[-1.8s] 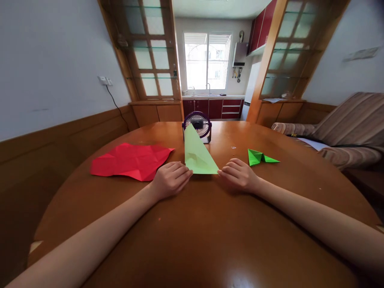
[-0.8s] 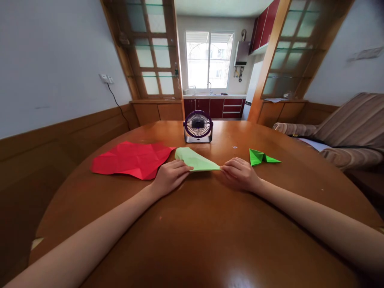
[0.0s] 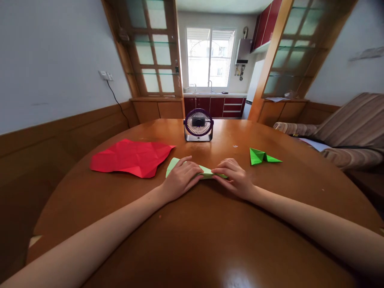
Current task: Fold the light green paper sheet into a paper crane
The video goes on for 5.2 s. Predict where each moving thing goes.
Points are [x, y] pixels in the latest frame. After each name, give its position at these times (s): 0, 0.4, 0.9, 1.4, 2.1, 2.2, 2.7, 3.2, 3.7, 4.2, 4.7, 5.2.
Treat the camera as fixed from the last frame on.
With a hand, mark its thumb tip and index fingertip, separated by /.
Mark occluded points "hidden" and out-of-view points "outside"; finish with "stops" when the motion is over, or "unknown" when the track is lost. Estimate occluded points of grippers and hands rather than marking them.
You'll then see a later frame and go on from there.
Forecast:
light green paper sheet: [201, 170] [204, 173] [204, 170] [195, 161] [194, 159] [194, 159] [203, 154] [204, 160] stops
left hand: [201, 176]/[203, 175] [199, 175]/[202, 173] [200, 174]/[203, 175] [199, 173]/[204, 172] [203, 178]/[203, 177] [203, 179]/[204, 179] [195, 171]/[197, 172] [194, 171]/[197, 170] [197, 170]/[185, 144] [185, 160]/[188, 159] [189, 164]/[184, 144] [196, 168]/[176, 145]
right hand: [215, 177]/[212, 173] [219, 175]/[213, 173] [220, 174]/[214, 173] [218, 174]/[213, 171] [220, 173]/[214, 172] [221, 173]/[214, 172] [220, 175]/[214, 175] [218, 174]/[214, 157] [223, 169]/[218, 168] [217, 183]/[212, 180] [217, 181]/[213, 182] [218, 175]/[213, 174]

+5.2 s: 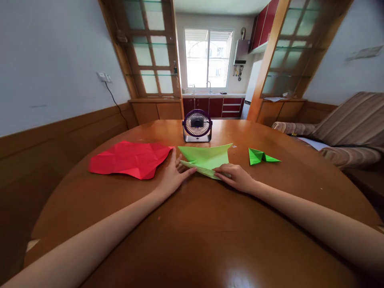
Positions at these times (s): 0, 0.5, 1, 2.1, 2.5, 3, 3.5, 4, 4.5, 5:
light green paper sheet: [205, 161] [205, 162] [207, 161] [206, 159] [206, 160] [218, 158] [218, 154] [225, 154] [222, 156] [210, 160]
left hand: [195, 169]/[175, 146] [194, 166]/[190, 160] [198, 175]/[192, 158] [190, 166]/[185, 154] [190, 165]/[176, 148] [202, 173]/[204, 172] [203, 176]/[209, 170] [205, 177]/[210, 169] [204, 177]/[210, 174] [207, 181]/[202, 155]
right hand: [217, 175]/[212, 174] [214, 178]/[208, 170] [218, 173]/[212, 167] [217, 176]/[210, 168] [219, 176]/[212, 177] [216, 176]/[209, 168] [218, 173]/[218, 162] [218, 177]/[215, 170] [214, 176]/[206, 173] [220, 166]/[218, 164]

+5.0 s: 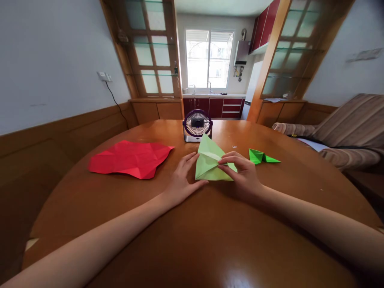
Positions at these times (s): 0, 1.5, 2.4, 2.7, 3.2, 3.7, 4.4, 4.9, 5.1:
light green paper sheet: [211, 160] [208, 170] [210, 166] [213, 171] [210, 168] [209, 167] [202, 162] stops
left hand: [207, 182]/[202, 155] [204, 175]/[203, 159] [196, 173]/[200, 171] [193, 169]/[195, 168] [193, 168]/[194, 169] [198, 175]/[197, 173] [192, 170]/[190, 168] [197, 174]/[194, 167] [196, 174]/[192, 171]
right hand: [221, 167]/[219, 164] [220, 165]/[219, 164] [219, 174]/[213, 168] [219, 172]/[213, 173] [215, 184]/[212, 188] [216, 178]/[212, 184] [239, 197]/[213, 168] [222, 173]/[217, 176] [223, 171]/[224, 177]

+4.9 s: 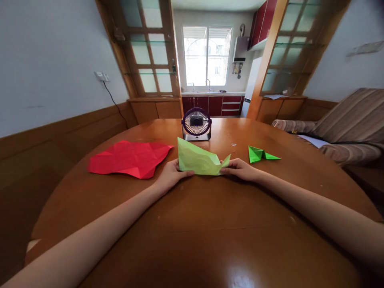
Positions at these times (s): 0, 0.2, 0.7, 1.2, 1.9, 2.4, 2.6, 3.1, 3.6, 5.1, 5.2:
light green paper sheet: [200, 160] [202, 161] [202, 160] [209, 167] [213, 183] [211, 182] [212, 182] [208, 193] [204, 196] stops
left hand: [196, 172]/[193, 165] [196, 172]/[191, 169] [193, 169]/[194, 176] [191, 165]/[194, 164] [195, 172]/[204, 167] [200, 180]/[210, 176] [199, 179]/[209, 176] [196, 167]/[200, 168] [199, 170]/[198, 168] stops
right hand: [222, 171]/[217, 174] [222, 168]/[223, 174] [225, 175]/[220, 176] [234, 154]/[224, 159] [221, 162]/[221, 163] [217, 171]/[215, 168] [221, 171]/[215, 160] [222, 165]/[217, 165] [222, 168]/[217, 166] stops

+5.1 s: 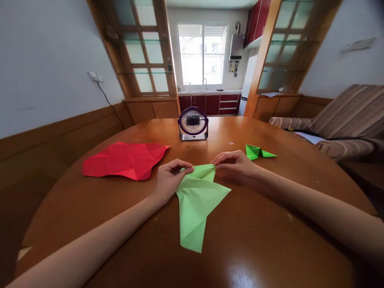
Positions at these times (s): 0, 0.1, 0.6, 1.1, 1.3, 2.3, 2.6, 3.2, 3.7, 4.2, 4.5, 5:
light green paper sheet: [199, 198] [198, 198] [202, 197] [200, 194] [200, 194] [199, 195] [199, 198] [199, 199] [203, 187] [208, 188] [209, 187] [205, 196]
left hand: [195, 169]/[191, 169] [194, 169]/[191, 169] [190, 165]/[194, 165] [194, 169]/[194, 161] [194, 169]/[194, 163] [195, 168]/[195, 164] [197, 171]/[197, 169] [198, 170]/[196, 169] [196, 170]/[195, 172] [198, 179]/[195, 180] [197, 182]/[196, 179] [196, 174]/[196, 171]
right hand: [218, 170]/[214, 167] [218, 169]/[215, 167] [216, 166]/[216, 164] [218, 164]/[217, 161] [217, 159]/[211, 161] [214, 168]/[214, 170] [213, 167]/[216, 171] [211, 169]/[210, 171] [217, 163]/[215, 165] [218, 162]/[217, 164] [218, 162]/[217, 163] [215, 167]/[213, 168]

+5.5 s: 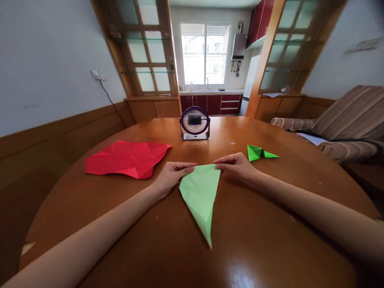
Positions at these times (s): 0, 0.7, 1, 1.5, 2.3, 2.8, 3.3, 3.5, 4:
light green paper sheet: [202, 195] [204, 203] [207, 204] [206, 203] [217, 189] [199, 163] [198, 159] [195, 165] [197, 164]
left hand: [197, 169]/[197, 165] [202, 174]/[202, 174] [205, 175]/[207, 173] [205, 173]/[205, 174] [202, 173]/[201, 176] [185, 159]/[183, 160] [178, 152]/[184, 153] [179, 151]/[181, 148] [182, 153]/[184, 147]
right hand: [217, 168]/[213, 165] [214, 171]/[211, 168] [211, 169]/[210, 168] [207, 169]/[205, 167] [217, 159]/[216, 157] [221, 153]/[214, 153] [211, 182]/[203, 180] [210, 181]/[205, 180] [210, 176]/[210, 181]

